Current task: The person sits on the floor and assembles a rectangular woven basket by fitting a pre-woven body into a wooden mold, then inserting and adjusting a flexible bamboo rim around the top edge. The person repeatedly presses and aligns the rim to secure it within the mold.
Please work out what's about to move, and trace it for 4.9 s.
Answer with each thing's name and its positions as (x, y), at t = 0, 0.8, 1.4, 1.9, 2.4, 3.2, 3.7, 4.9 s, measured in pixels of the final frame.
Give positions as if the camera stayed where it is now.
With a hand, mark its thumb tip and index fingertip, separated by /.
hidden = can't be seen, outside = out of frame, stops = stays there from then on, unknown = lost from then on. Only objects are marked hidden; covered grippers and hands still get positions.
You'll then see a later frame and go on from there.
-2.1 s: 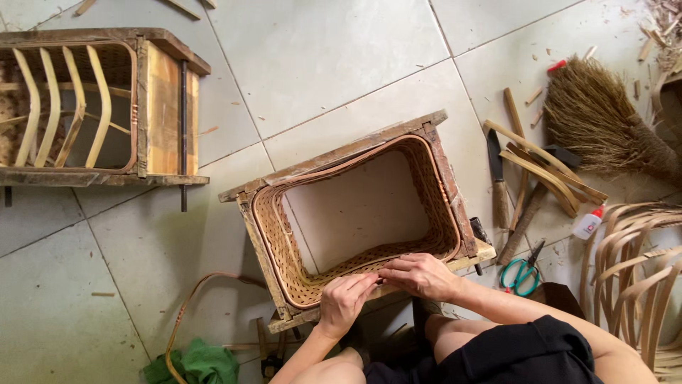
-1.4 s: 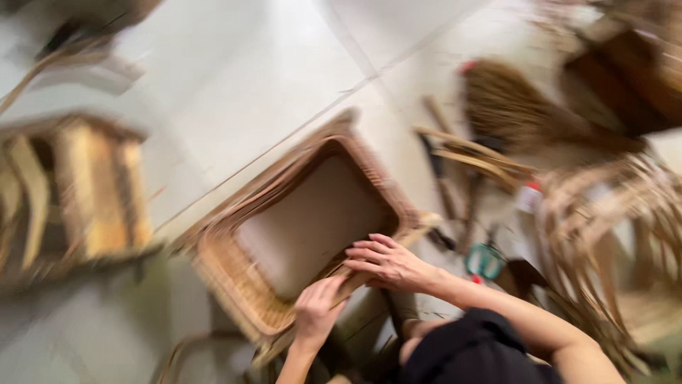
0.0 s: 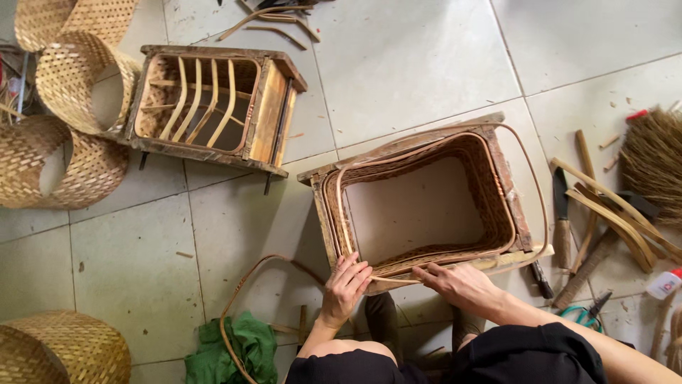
thin bamboo rim hoop: (439, 203) (421, 197) (415, 207) (412, 212) (412, 215) (421, 228) stops
left hand: (368, 276)/(369, 267) (383, 293)/(362, 274) (378, 298)/(359, 284) (379, 303)/(359, 287) (376, 302)/(357, 286) (385, 314)/(363, 297) (386, 316)/(364, 298) (374, 298)/(363, 285)
right hand: (441, 283)/(416, 263) (414, 271)/(404, 268) (491, 160)/(503, 144) (494, 165)/(493, 168) (506, 280)/(492, 235) (530, 290)/(501, 264) (478, 215)/(449, 209) (405, 191)/(398, 183)

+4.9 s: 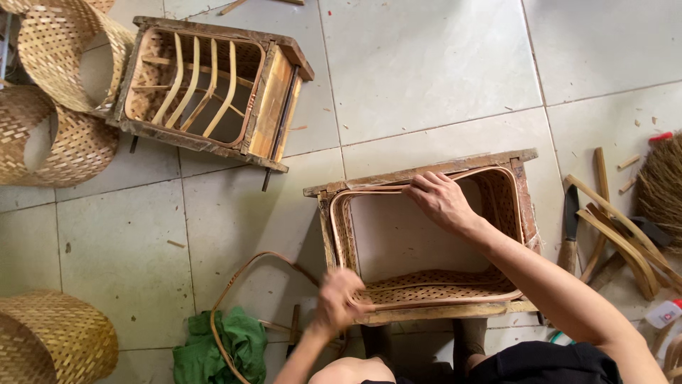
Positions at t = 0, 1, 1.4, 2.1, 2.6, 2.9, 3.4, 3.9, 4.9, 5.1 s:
thin bamboo rim hoop: (426, 239) (427, 239) (419, 242) (423, 238) (417, 236) (416, 237) (417, 242) (422, 249) (418, 249) (415, 248)
left hand: (373, 304)/(361, 289) (341, 224)/(320, 219) (408, 207)/(416, 182) (420, 202)/(428, 184) (426, 206)/(425, 202) (424, 199)/(423, 198) (425, 204)/(418, 177) (435, 203)/(410, 172) (431, 200)/(411, 171) (405, 240)/(386, 206)
right hand: (413, 196)/(406, 187) (414, 199)/(407, 192) (416, 209)/(413, 193) (531, 228)/(530, 220) (516, 220)/(517, 221) (519, 221)/(519, 221) (476, 246)/(469, 235) (402, 320)/(409, 308) (394, 314)/(407, 307) (429, 287)/(428, 267)

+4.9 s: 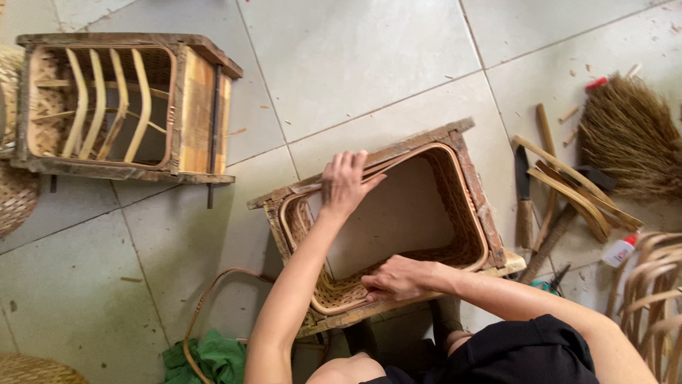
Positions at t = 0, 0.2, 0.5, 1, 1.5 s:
left hand: (387, 177)/(363, 152) (366, 224)/(340, 193) (343, 221)/(329, 194) (370, 175)/(355, 145) (293, 271)/(277, 254)
right hand: (369, 298)/(381, 288) (396, 266)/(394, 245) (376, 296)/(383, 283) (365, 300)/(375, 286) (392, 268)/(395, 261)

